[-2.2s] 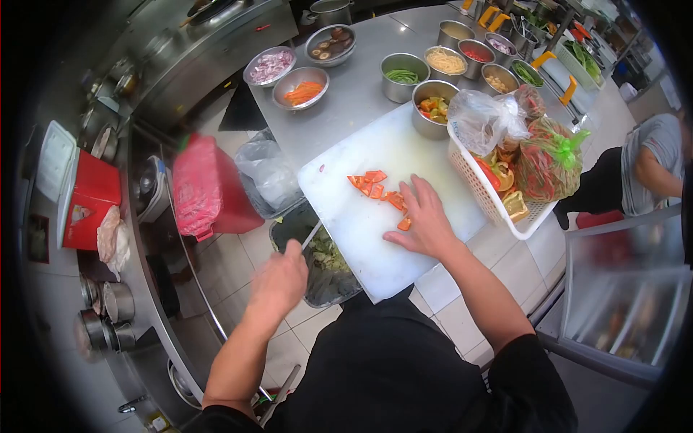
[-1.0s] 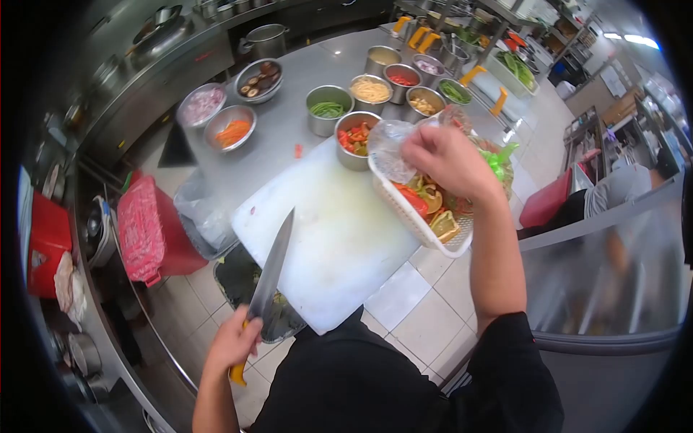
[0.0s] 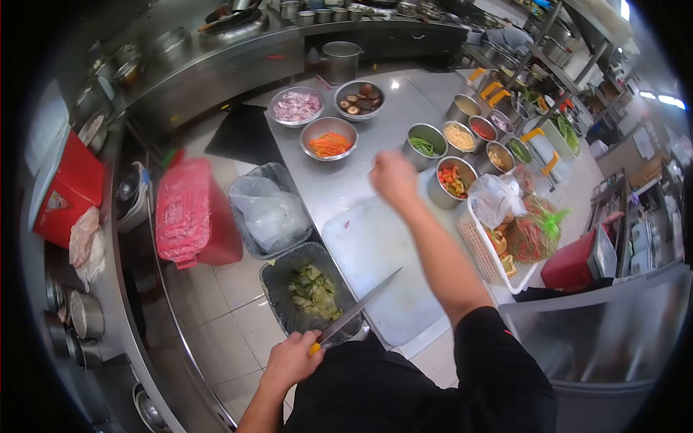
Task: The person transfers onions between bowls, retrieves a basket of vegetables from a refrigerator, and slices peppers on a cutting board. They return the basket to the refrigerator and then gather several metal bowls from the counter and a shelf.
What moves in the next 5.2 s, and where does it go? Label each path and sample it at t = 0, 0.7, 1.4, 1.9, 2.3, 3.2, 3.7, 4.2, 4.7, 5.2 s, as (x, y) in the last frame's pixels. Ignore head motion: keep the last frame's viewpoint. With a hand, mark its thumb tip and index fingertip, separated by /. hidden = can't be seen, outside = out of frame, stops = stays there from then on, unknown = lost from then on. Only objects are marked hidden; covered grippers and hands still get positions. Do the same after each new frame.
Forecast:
yellow-handled knife: (351, 314) (365, 283) (362, 280) (378, 286) (386, 298) (393, 301) (394, 299) (400, 324) (389, 290) (395, 298)
red-orange pepper section: (487, 240) (483, 239) (418, 263) (405, 268) (409, 269) (399, 259) (402, 261) (398, 260) (408, 269) (402, 264)
left hand: (323, 351)/(317, 335) (343, 321)/(338, 311) (351, 320)/(344, 318) (355, 327)/(348, 323) (356, 334)/(351, 327) (366, 337)/(357, 334) (367, 330)/(359, 327) (371, 348)/(361, 344) (364, 328)/(353, 326) (366, 335)/(357, 333)
right hand: (378, 170)/(379, 164) (492, 256)/(495, 242) (427, 276)/(428, 272) (412, 283)/(411, 279) (429, 279)/(423, 274) (419, 284)/(419, 273) (423, 286)/(424, 276) (408, 237)/(407, 226) (432, 273)/(433, 258) (427, 285)/(426, 274)

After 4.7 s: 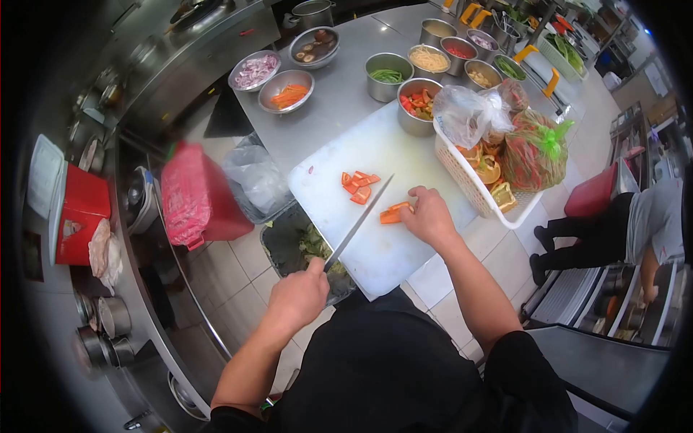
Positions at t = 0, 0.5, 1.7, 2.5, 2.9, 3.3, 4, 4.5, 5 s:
yellow-handled knife: (351, 233) (362, 241) (318, 211) (336, 254) (366, 222) (344, 210) (345, 227) (348, 232) (364, 199)
red-orange pepper section: (388, 209) (378, 204) (363, 188) (365, 192) (402, 128) (419, 103) (419, 103) hidden hidden
left hand: (324, 277)/(315, 276) (332, 285)/(324, 284) (300, 253)/(291, 254) (331, 268)/(333, 272) (365, 235)/(361, 245) (334, 240)/(331, 244) (337, 267)/(336, 260) (342, 267)/(340, 261) (360, 250)/(347, 219)
right hand: (409, 210)/(410, 193) (403, 224)/(402, 212) (368, 221)/(379, 179) (356, 196)/(363, 176) (389, 123)/(390, 118) (416, 60)/(423, 64) (516, 177)/(512, 175) (488, 189)/(488, 182) (503, 194)/(506, 187)

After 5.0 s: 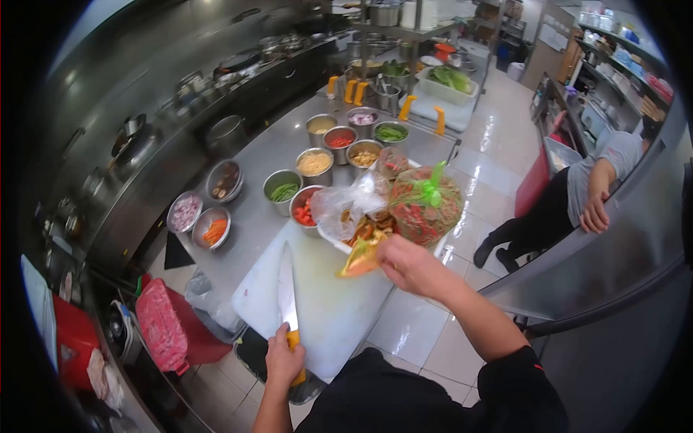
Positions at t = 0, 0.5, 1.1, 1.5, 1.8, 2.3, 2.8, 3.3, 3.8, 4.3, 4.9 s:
yellow-handled knife: (289, 305) (282, 309) (296, 328) (302, 334) (304, 330) (310, 321) (305, 341) (310, 333) (309, 330) (321, 354) (304, 336)
yellow-green and orange pepper section: (363, 258) (322, 304) (317, 302) (319, 300) (322, 302) (317, 301) (306, 299) (304, 301) (305, 301) (296, 292) (315, 298)
left hand: (299, 346)/(283, 324) (285, 348)/(276, 341) (292, 371)/(285, 370) (292, 380)/(284, 379) (293, 372)/(287, 372) (300, 358)/(296, 357) (296, 382)/(290, 380) (301, 371)/(295, 371) (299, 370)/(293, 369) (307, 385)/(303, 381) (292, 374)/(286, 372)
right hand: (385, 267)/(383, 261) (337, 310)/(336, 305) (334, 308)/(328, 305) (338, 301)/(335, 299) (341, 298)/(336, 297) (338, 300)/(333, 299) (334, 312)/(331, 306) (335, 315)/(332, 306) (337, 311)/(335, 304) (300, 271)/(294, 267) (343, 300)/(344, 289)

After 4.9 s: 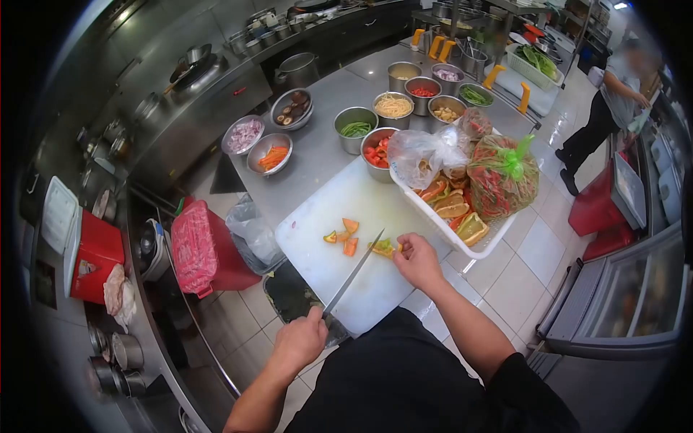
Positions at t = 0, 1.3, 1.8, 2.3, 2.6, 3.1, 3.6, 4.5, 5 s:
yellow-handled knife: (346, 284) (304, 296) (318, 269) (300, 284) (300, 271) (296, 242) (325, 300) (328, 239) (343, 241)
yellow-green and orange pepper section: (368, 245) (354, 240) (354, 238) (346, 244) (348, 246) (350, 244) (362, 210) (383, 151) hidden
left hand: (322, 322)/(316, 318) (303, 311)/(293, 310) (304, 302)/(300, 299) (287, 313)/(286, 311) (283, 303)/(279, 301) (279, 278)/(274, 275) (320, 311)/(323, 315) (329, 278)/(323, 264) (360, 290)/(339, 269)
right hand: (396, 254)/(400, 242) (376, 267)/(386, 232) (343, 248)/(358, 219) (346, 230)/(349, 226) (340, 228)/(344, 228) (344, 265)/(359, 229) (345, 244)/(354, 234) (380, 111)/(386, 116) (380, 144)/(389, 139)

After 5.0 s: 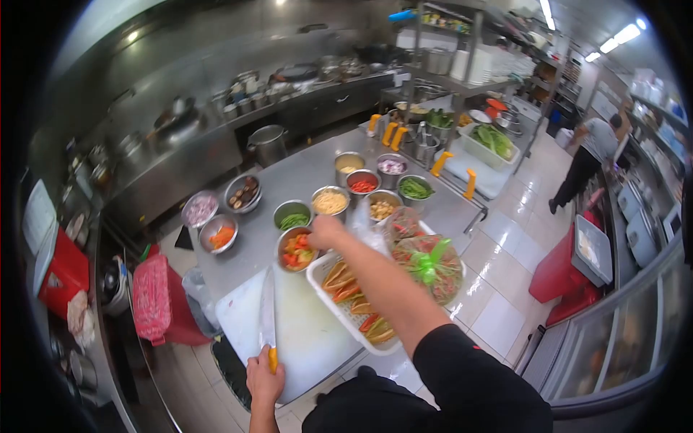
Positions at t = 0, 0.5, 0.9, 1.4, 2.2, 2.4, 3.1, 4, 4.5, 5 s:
steel cup of chopped peppers: (297, 251) (378, 109) (445, 138) (423, 164) (422, 161) (422, 158) (408, 160) stops
right hand: (307, 241)/(319, 236) (398, 108)/(404, 120) (455, 138)/(454, 146) (428, 164)/(428, 172) (403, 175)/(398, 174) (410, 163)/(409, 156) (443, 160)/(442, 161) unknown

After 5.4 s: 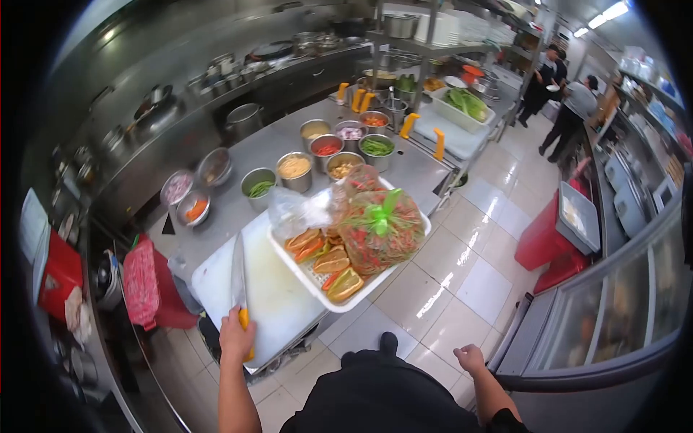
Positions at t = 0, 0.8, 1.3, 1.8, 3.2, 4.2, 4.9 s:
left hand: (253, 326)/(235, 308) (311, 257)/(306, 249) (331, 257)/(319, 237) (332, 262)/(320, 237) (326, 261)/(314, 248) (330, 244)/(326, 251) (341, 230)/(334, 249)
right hand: (455, 352)/(462, 353) (412, 301)/(415, 287) (384, 285)/(384, 254) (386, 284)/(387, 252) (340, 290)/(334, 256) (323, 268)/(332, 249) (309, 273)/(332, 251)

